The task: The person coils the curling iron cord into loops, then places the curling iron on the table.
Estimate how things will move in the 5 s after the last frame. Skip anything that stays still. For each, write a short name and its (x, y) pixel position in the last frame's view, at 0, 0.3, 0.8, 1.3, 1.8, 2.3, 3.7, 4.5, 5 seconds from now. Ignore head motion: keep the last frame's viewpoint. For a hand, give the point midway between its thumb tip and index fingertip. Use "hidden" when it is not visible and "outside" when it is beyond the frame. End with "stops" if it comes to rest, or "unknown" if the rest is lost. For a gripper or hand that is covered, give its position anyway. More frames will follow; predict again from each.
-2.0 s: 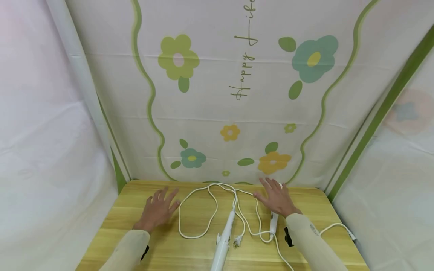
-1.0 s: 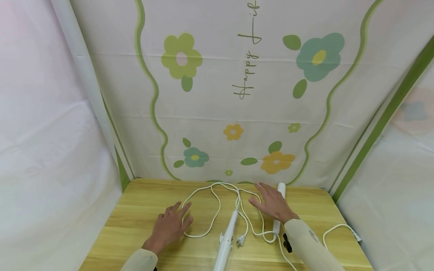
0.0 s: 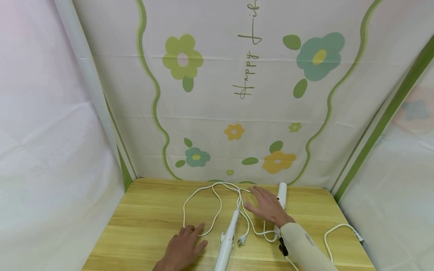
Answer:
white curling iron with cord: (227, 242) (227, 242) (227, 242) (227, 243) (226, 242) (220, 238) (206, 237) (200, 235) (194, 236)
left hand: (205, 236) (209, 242) (217, 252) (223, 258) (219, 263) (210, 257) (193, 247) (186, 241) (180, 242)
right hand: (247, 198) (245, 201) (243, 206) (241, 209) (240, 213) (238, 216) (236, 230) (231, 238) (231, 242)

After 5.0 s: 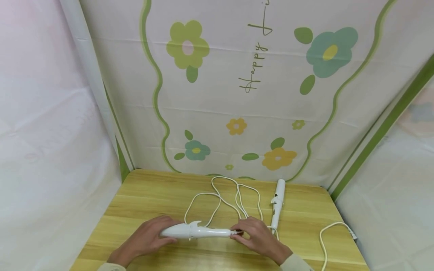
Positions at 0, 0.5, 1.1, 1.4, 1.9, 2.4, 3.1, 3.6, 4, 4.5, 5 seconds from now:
white curling iron with cord: (193, 231) (186, 230) (179, 228) (175, 226) (181, 219) (190, 240) (195, 241) (198, 229) (198, 230) (190, 218) (188, 246)
left hand: (179, 236) (172, 235) (164, 234) (160, 232) (166, 228) (177, 243) (179, 247) (183, 238) (183, 239) (176, 231) (172, 253)
right hand: (230, 238) (235, 237) (245, 231) (248, 227) (233, 236) (222, 244) (230, 231) (233, 236) (230, 236) (228, 237) (225, 233)

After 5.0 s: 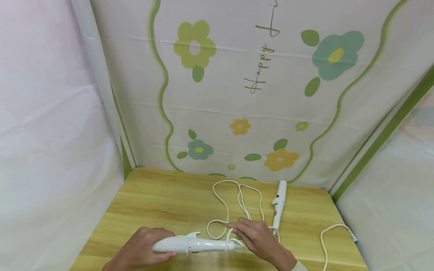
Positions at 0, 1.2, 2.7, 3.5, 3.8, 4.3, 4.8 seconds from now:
white curling iron with cord: (192, 245) (198, 230) (192, 239) (186, 212) (185, 213) (190, 228) (193, 238)
left hand: (175, 250) (183, 241) (177, 247) (174, 227) (170, 226) (176, 240) (179, 247)
right hand: (229, 232) (228, 231) (225, 230) (222, 228) (223, 231) (226, 219) (225, 229)

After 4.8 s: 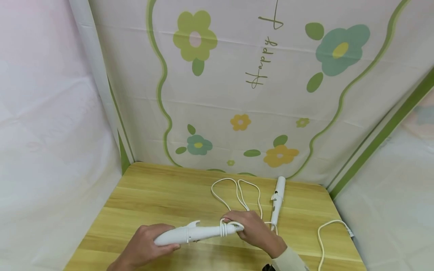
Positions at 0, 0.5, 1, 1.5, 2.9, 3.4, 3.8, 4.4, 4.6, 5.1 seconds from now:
white curling iron with cord: (192, 234) (193, 224) (187, 214) (191, 231) (194, 222) (187, 219) (193, 232) (198, 242) (197, 236) (195, 222)
left hand: (177, 244) (179, 235) (173, 227) (176, 240) (180, 233) (173, 230) (178, 242) (182, 251) (182, 245) (180, 233)
right hand: (224, 225) (218, 233) (222, 232) (222, 226) (222, 239) (223, 234) (222, 228) (222, 231) (222, 232) (217, 237)

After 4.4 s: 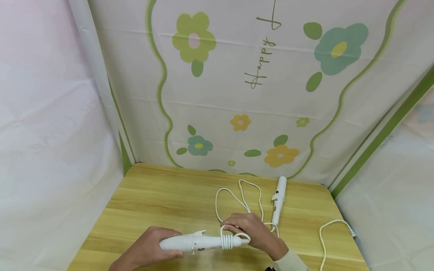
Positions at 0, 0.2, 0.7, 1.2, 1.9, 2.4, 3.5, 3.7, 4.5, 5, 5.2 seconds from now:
white curling iron with cord: (199, 242) (198, 236) (195, 222) (191, 219) (200, 237) (207, 243) (196, 214) (192, 212) (205, 244) (201, 221) (202, 219)
left hand: (182, 251) (183, 245) (181, 233) (177, 230) (185, 243) (190, 248) (178, 226) (176, 223) (184, 249) (181, 231) (182, 231)

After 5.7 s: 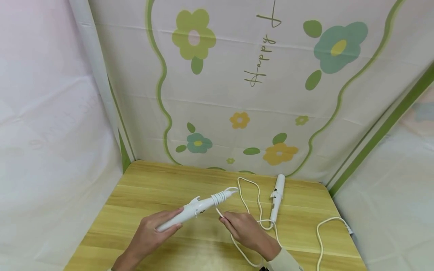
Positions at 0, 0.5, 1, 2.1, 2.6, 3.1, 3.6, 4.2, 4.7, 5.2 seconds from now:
white curling iron with cord: (195, 209) (190, 207) (201, 233) (202, 219) (194, 207) (187, 204) (196, 224) (206, 245) (203, 219) (199, 212)
left hand: (180, 221) (179, 219) (187, 241) (183, 229) (179, 220) (174, 216) (184, 233) (185, 250) (184, 229) (183, 226)

